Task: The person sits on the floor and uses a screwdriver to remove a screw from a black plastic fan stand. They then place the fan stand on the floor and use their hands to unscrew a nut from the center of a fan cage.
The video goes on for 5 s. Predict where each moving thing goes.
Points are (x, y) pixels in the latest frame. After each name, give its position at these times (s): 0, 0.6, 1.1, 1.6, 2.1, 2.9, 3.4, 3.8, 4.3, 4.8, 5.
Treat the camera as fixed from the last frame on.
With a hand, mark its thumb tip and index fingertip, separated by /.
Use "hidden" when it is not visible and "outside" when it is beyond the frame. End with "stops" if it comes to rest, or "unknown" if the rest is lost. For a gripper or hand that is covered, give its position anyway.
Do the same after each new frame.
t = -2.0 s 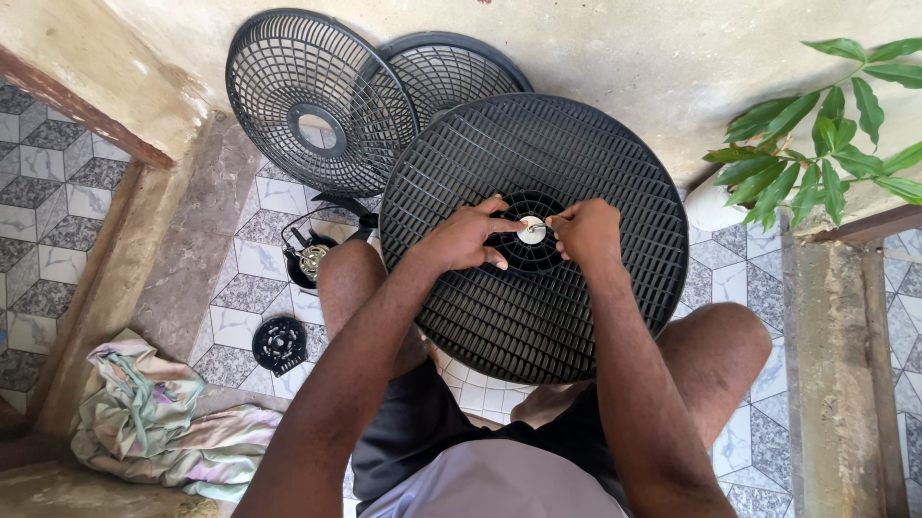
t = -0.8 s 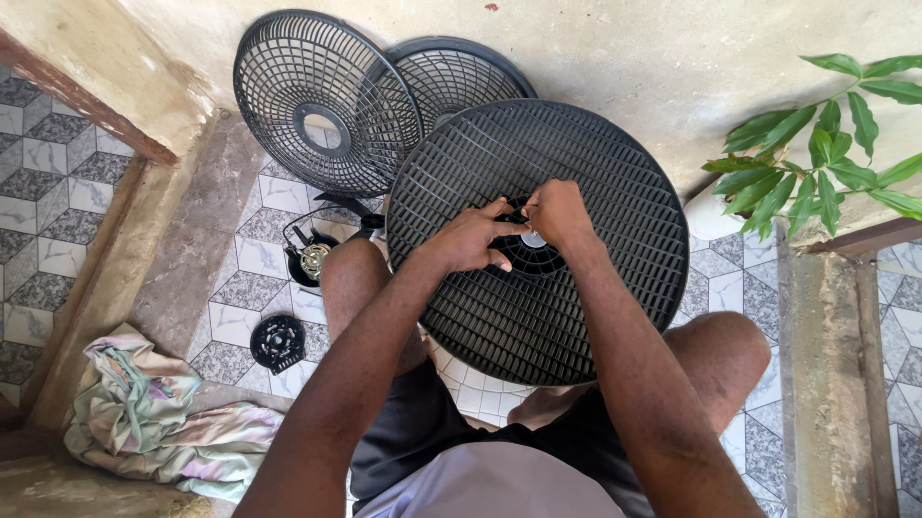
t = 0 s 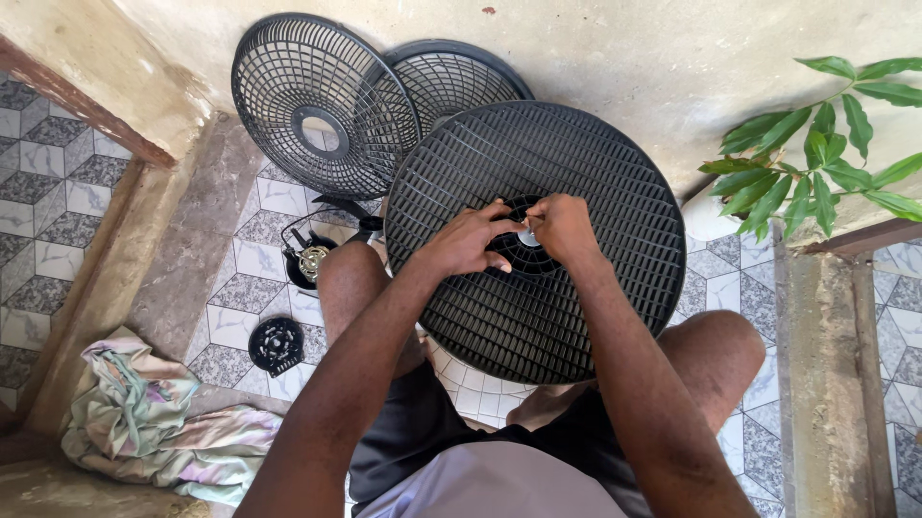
right hand: (531, 220)/(533, 213) (528, 222)/(524, 215) (525, 230)/(525, 219) (527, 229)/(525, 224) (528, 235)/(523, 221) (515, 239)/(519, 228) (515, 238)/(522, 235) (517, 241)/(526, 243) (515, 240)/(542, 236) (518, 247)/(538, 240) (519, 248)/(537, 239)

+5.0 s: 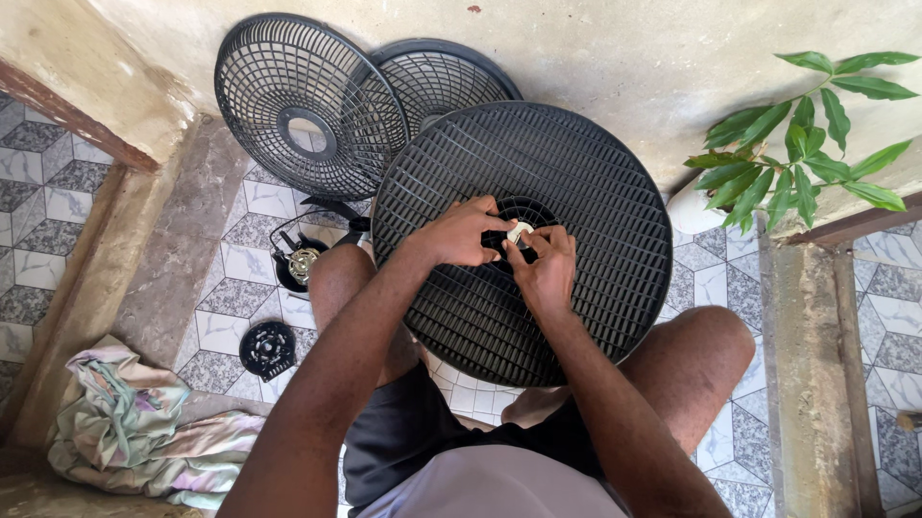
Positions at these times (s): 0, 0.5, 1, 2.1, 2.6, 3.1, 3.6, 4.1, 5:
left hand: (496, 262)/(515, 228) (510, 232)/(514, 225) (513, 237)/(515, 224) (512, 238)/(513, 224) (511, 239)/(513, 226) (508, 238)/(511, 226) (508, 236)/(511, 224) (513, 236)/(514, 225) (512, 243)/(514, 230)
right hand: (508, 246)/(525, 236) (509, 249)/(523, 234) (514, 247)/(525, 232) (525, 246)/(522, 235) (532, 241)/(537, 228) (529, 241)/(529, 230) (533, 237)/(526, 226) (528, 229)/(540, 244) (522, 218)/(533, 235)

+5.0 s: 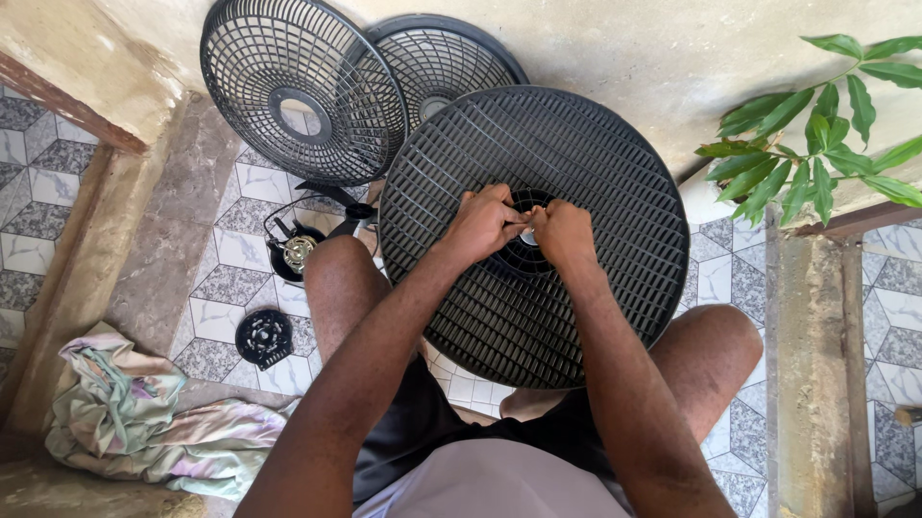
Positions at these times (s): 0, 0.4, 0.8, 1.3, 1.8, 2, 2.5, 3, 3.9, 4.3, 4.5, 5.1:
left hand: (526, 234)/(528, 221) (525, 244)/(525, 218) (526, 245)/(523, 221) (527, 243)/(525, 220) (528, 243)/(525, 218) (530, 244)/(525, 214) (528, 246)/(526, 205) (526, 247)/(523, 209) (528, 244)/(513, 221) (527, 248)/(512, 222) (526, 245)/(523, 210) (512, 251)/(517, 227)
right hand: (536, 208)/(546, 226) (555, 197)/(559, 210) (531, 213)/(537, 209) (528, 218)/(531, 207) (533, 224)/(533, 213) (529, 225)/(532, 216) (532, 229)/(538, 222) (530, 229)/(536, 225) (532, 230)/(537, 223) (533, 231)/(538, 222) (536, 229)/(539, 221) (512, 224)/(538, 225)

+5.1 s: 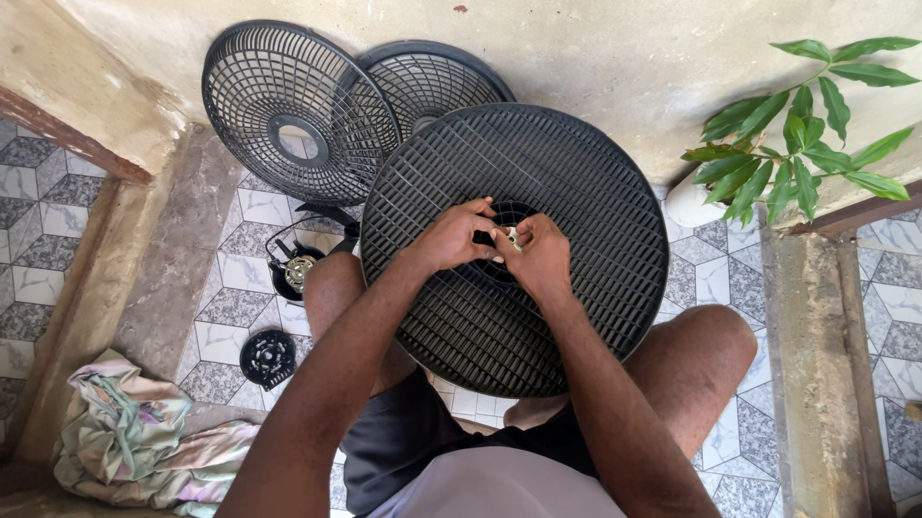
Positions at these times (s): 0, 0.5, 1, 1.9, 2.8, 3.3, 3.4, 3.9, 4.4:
left hand: (496, 262)/(500, 238) (495, 271)/(508, 242) (496, 270)/(512, 242) (496, 270)/(516, 238) (491, 266)/(512, 231) (493, 266)/(513, 232) (492, 266)/(514, 233) (492, 266)/(512, 233) (507, 243)/(512, 229)
right hand: (494, 235)/(520, 235) (493, 238)/(528, 240) (497, 247)/(527, 238) (497, 246)/(524, 238) (497, 249)/(518, 234) (507, 252)/(512, 239) stops

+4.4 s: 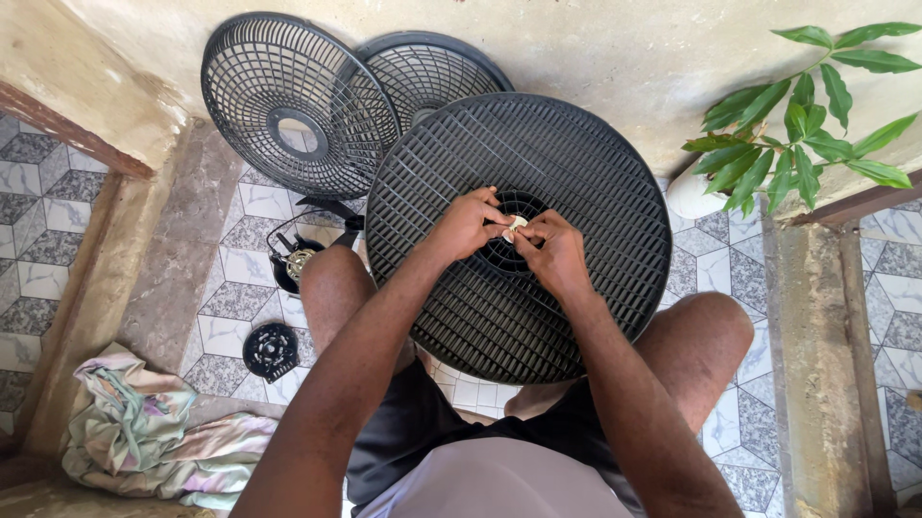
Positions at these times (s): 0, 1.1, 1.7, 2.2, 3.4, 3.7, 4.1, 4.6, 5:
right hand: (511, 238)/(514, 233) (512, 244)/(513, 237) (519, 237)/(515, 227) (524, 237)/(525, 227) (531, 218)/(538, 223) (526, 218)/(532, 219) (517, 220)/(519, 211) (518, 233)/(522, 224) (518, 236)/(522, 224)

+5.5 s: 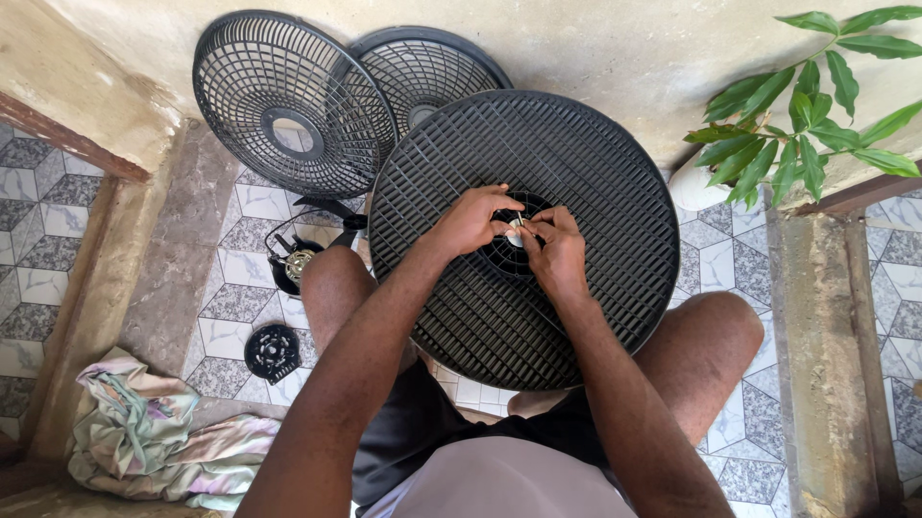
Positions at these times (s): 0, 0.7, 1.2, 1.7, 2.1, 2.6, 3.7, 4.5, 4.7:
L-shaped metal screw: (520, 222) (515, 223) (515, 226) (512, 228) (511, 229) (508, 231) stops
left hand: (512, 230)/(521, 206) (512, 231)/(512, 211) (514, 234)/(505, 217) (512, 234)/(505, 216) (512, 240)/(500, 223) (508, 240)/(500, 218) (502, 235)/(496, 238) (508, 230)/(504, 206) (504, 227)/(499, 208)
right hand: (519, 234)/(524, 221) (518, 232)/(521, 221) (523, 238)/(523, 228) (522, 238)/(522, 228) (521, 236)/(520, 226) (520, 236)/(519, 226) (520, 237)/(518, 226) (513, 242)/(516, 227) (490, 250)/(518, 232)

